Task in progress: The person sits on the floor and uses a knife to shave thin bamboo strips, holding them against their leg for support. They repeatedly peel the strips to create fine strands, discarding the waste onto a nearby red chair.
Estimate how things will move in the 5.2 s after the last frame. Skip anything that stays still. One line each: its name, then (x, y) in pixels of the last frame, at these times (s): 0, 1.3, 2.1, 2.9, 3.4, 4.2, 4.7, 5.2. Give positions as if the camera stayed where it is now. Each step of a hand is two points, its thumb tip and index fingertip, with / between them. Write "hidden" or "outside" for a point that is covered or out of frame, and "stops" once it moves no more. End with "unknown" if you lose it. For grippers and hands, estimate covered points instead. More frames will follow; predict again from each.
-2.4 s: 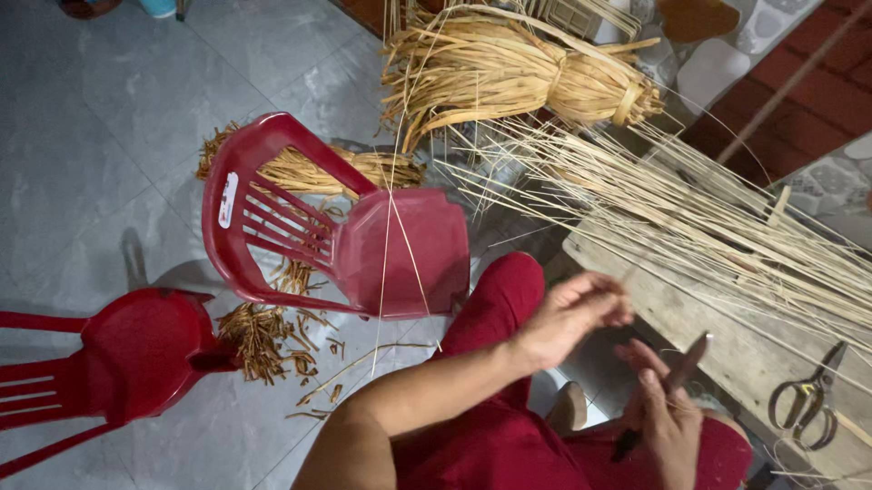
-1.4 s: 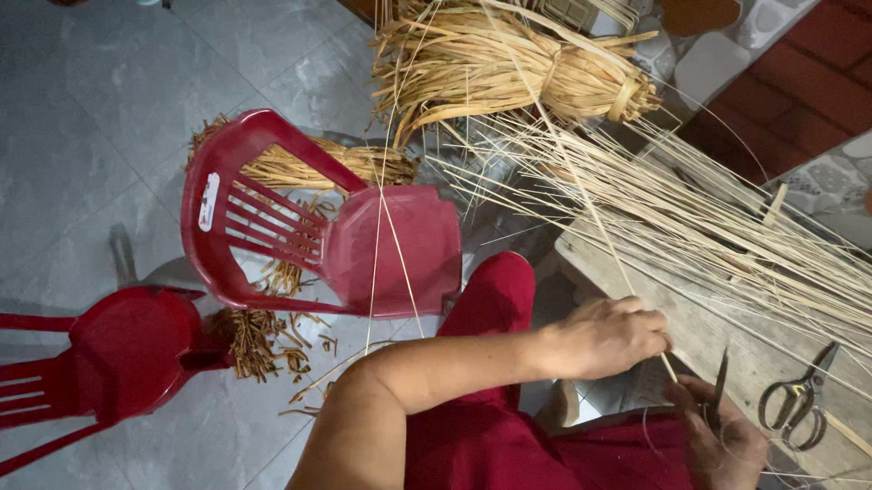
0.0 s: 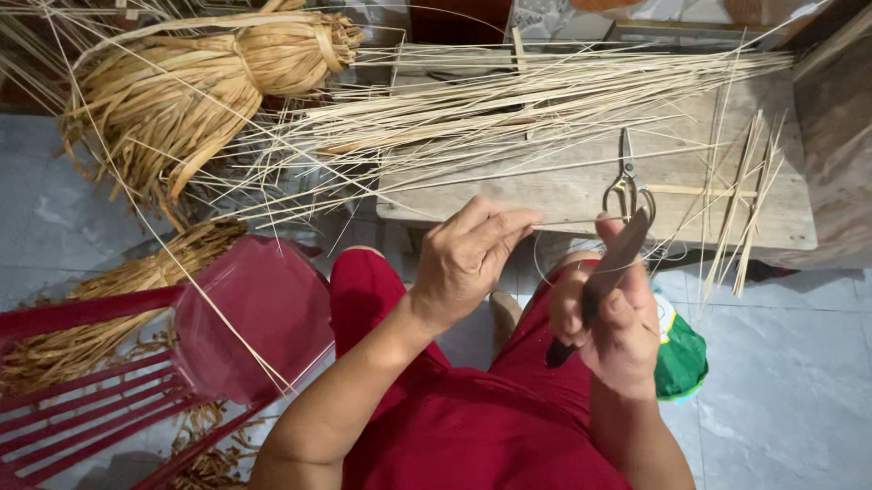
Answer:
black-handled knife: (599, 283) (556, 258) (588, 245) (631, 259) (782, 298) (753, 286) (581, 279) (563, 280)
long bamboo strip: (293, 177) (292, 215) (288, 221) (281, 225) (285, 226) (278, 207) (302, 199) (310, 195)
left hand: (528, 230)/(536, 213) (548, 251)/(539, 235) (542, 237)/(534, 229) (490, 205)/(481, 202) (461, 262)/(466, 268) (491, 289)/(484, 223) (528, 223)/(533, 210) (535, 221)/(544, 202)
right hand: (619, 299)/(608, 217) (574, 244)/(546, 198) (614, 242)/(573, 194) (661, 238)/(639, 192) (822, 267)/(801, 249) (810, 260)/(788, 233) (595, 279)/(578, 214) (588, 273)/(560, 212)

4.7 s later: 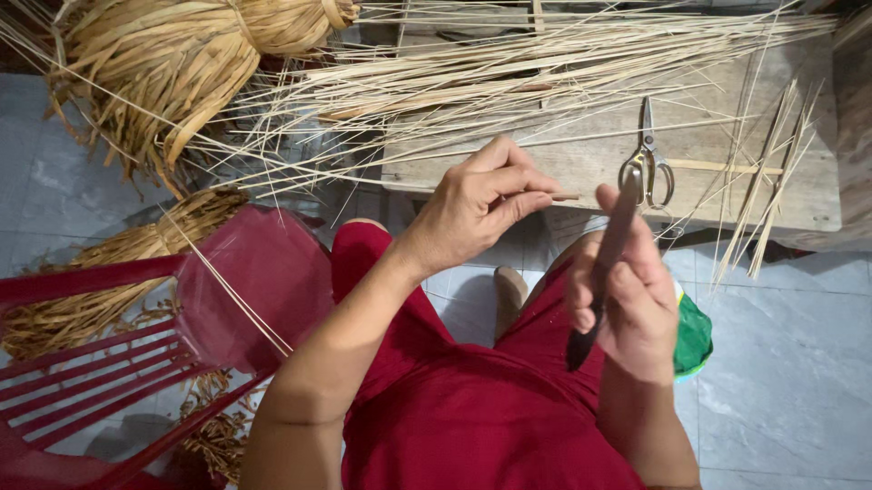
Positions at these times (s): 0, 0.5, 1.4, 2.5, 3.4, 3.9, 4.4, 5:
black-handled knife: (606, 265) (586, 266) (578, 272) (650, 299) (809, 351) (584, 272) (545, 291) (513, 302)
long bamboo strip: (307, 170) (316, 166) (312, 187) (534, 139) (749, 337) (663, 181) (635, 178) (580, 157)
left hand: (551, 203)/(558, 188) (560, 201)/(573, 182) (558, 215)/(574, 195) (646, 247)/(669, 249) (633, 358)/(644, 340) (531, 261)/(544, 255) (511, 258)/(513, 245) (517, 264)/(506, 233)
right hand: (622, 267)/(606, 194) (615, 261)/(588, 191) (609, 270)/(590, 197) (684, 307)/(642, 252) outside/(831, 342) (604, 254)/(574, 222) (550, 271)/(529, 256) (505, 306)/(518, 244)

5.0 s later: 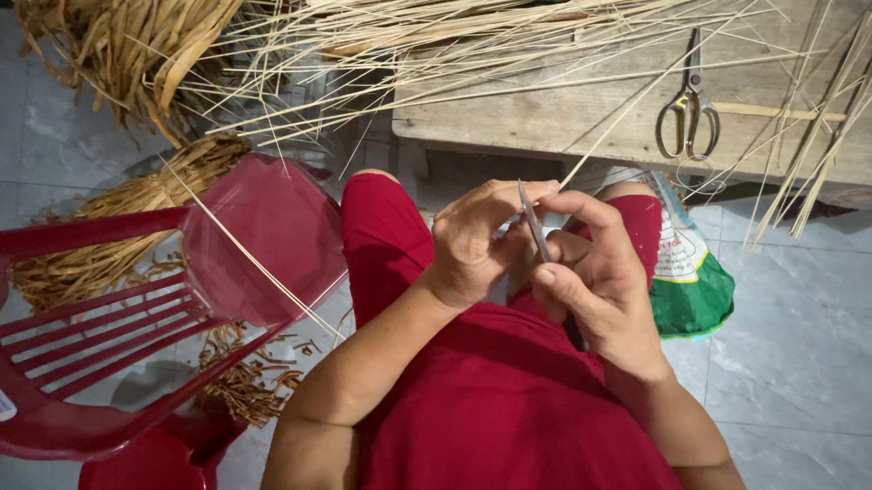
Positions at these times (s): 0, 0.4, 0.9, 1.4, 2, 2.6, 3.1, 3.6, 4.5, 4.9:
black-handled knife: (548, 265) (549, 259) (550, 254) (544, 243) (546, 251) (547, 253) (551, 249) (548, 243) (528, 236) (562, 214)
long bamboo strip: (638, 98) (636, 97) (637, 85) (635, 82) (643, 91) (646, 90) (638, 88) (642, 86) (631, 86) (643, 121)
left hand: (553, 224)/(545, 188) (550, 213)/(545, 186) (543, 209)/(542, 188) (546, 203)/(542, 179) (541, 204)/(543, 187) (547, 205)/(542, 184) (548, 204)/(546, 183) (541, 199)/(535, 185) (491, 199)/(483, 191) (446, 205)/(445, 164)
right hand: (539, 270)/(555, 202) (540, 266)/(556, 201) (543, 257)/(557, 199) (536, 243)/(556, 193) (539, 258)/(558, 193) (537, 258)/(556, 194) (547, 248)/(560, 194) (542, 238)/(552, 189) (522, 228)/(537, 182) (546, 204)/(572, 161)

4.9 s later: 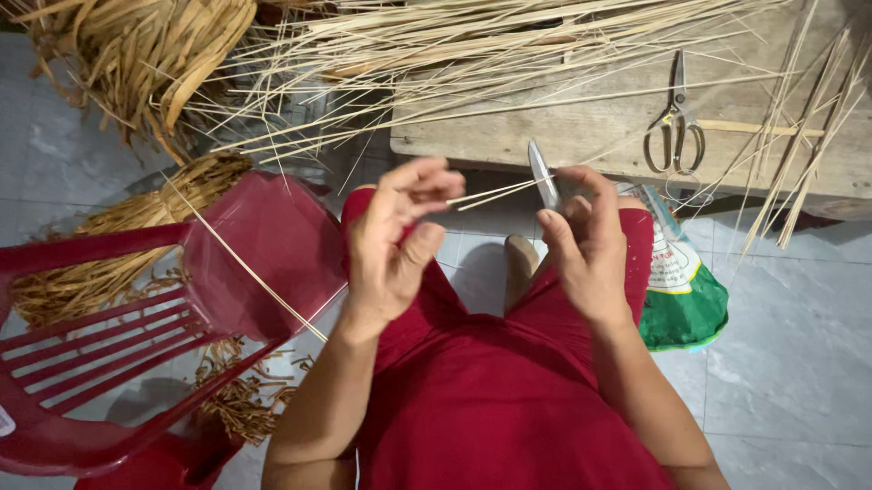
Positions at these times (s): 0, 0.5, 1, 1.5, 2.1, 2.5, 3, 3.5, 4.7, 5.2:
black-handled knife: (559, 225) (561, 228) (627, 214) (546, 227) (629, 200) (533, 227) (539, 221) (539, 222) (616, 178) (580, 186)
long bamboo strip: (634, 136) (634, 141) (615, 176) (562, 171) (601, 173) (553, 171) (568, 158) (552, 171) (525, 191) (536, 182)
left hand: (446, 215)/(445, 177) (476, 240)/(482, 218) (381, 279)/(393, 255) (490, 243)/(488, 201) (399, 273)/(410, 245) (490, 250)/(496, 221) (491, 241)/(501, 218) (494, 240)/(504, 217) (399, 273)/(408, 231) (504, 217)/(519, 189)
right hand: (543, 215)/(567, 173) (539, 217)/(555, 184) (617, 184)/(625, 167) (529, 212)/(535, 187) (620, 176)/(629, 160) (519, 219)/(521, 198) (520, 217)/(523, 200) (521, 214)/(523, 197) (602, 156)/(609, 138) (562, 174)/(570, 149)

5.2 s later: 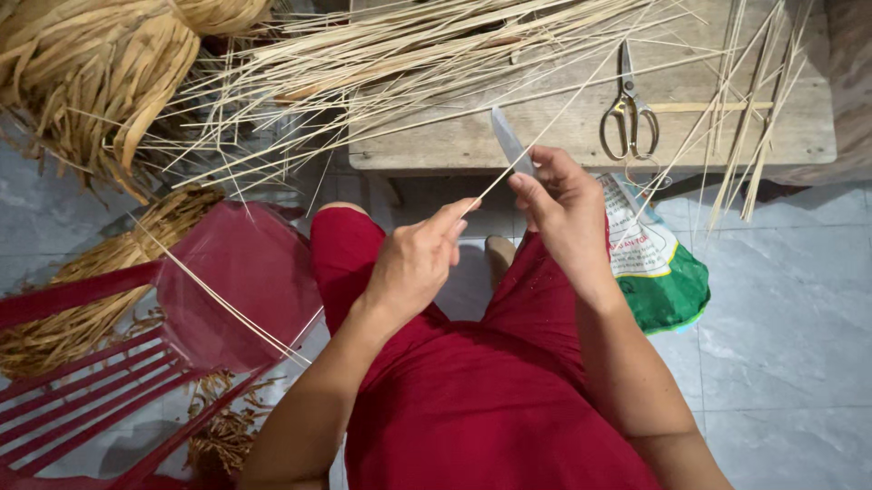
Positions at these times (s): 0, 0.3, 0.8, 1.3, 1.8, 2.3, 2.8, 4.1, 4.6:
black-handled knife: (534, 188) (596, 158) (580, 163) (644, 148) (625, 211) (503, 223) (737, 151) (579, 179) (597, 189)
long bamboo strip: (490, 188) (437, 232) (434, 245) (411, 248) (378, 243) (469, 197) (645, 148) (552, 158) (581, 165)
thin split bamboo strand: hidden hidden hidden hidden hidden hidden (618, 156) (453, 135) (364, 154)
left hand: (462, 226)/(474, 197) (403, 263)/(416, 238) (436, 259)/(448, 225) (402, 261)/(418, 243) (415, 213)/(436, 201) (498, 80)/(515, 50) (428, 261)/(446, 260) (428, 157)/(430, 158) (378, 139)/(389, 135)
right hand: (515, 178)/(521, 153) (578, 140)/(586, 123) (564, 149)/(573, 128) (636, 120)/(642, 104) (612, 155)/(611, 143) (464, 207)/(452, 210) (782, 72)/(775, 75) (554, 156)/(550, 160) (576, 167)/(570, 167)

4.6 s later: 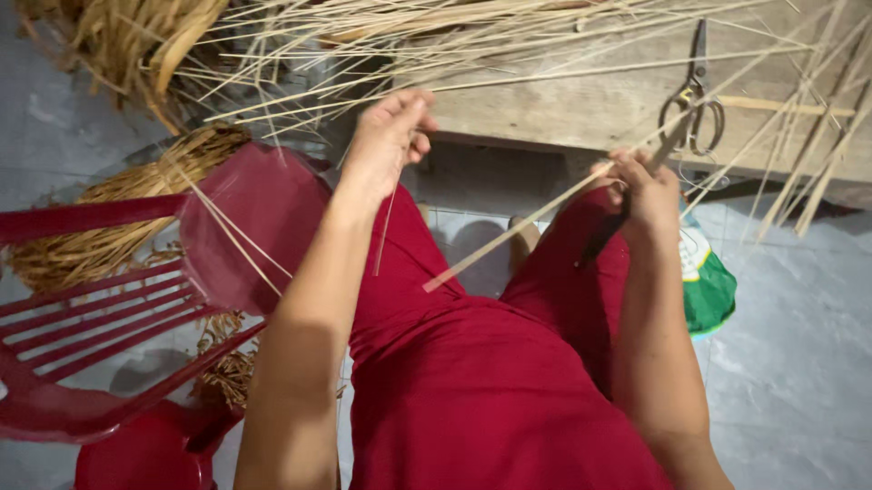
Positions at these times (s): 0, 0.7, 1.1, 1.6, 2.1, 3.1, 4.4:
black-handled knife: (640, 184) (619, 194) (606, 194) (597, 193) (619, 195) (521, 239) (535, 218)
long bamboo strip: (627, 157) (585, 185) (576, 181) (562, 186) (558, 149) (581, 138) (536, 167)
thin split bamboo strand: (409, 116) (134, 230) (255, 280) (238, 261) stops
left hand: (419, 104)/(430, 100) (157, 226)/(159, 221) (261, 272)/(260, 269) (249, 234)/(239, 222) (457, 245)/(472, 231) (463, 243)/(476, 223) (463, 241)/(478, 221)
right hand: (621, 158)/(615, 157) (602, 169)/(596, 164) (590, 168)/(586, 163) (578, 166)/(573, 164) (637, 129)/(602, 130) (504, 223)/(500, 201) (522, 199)/(520, 186)

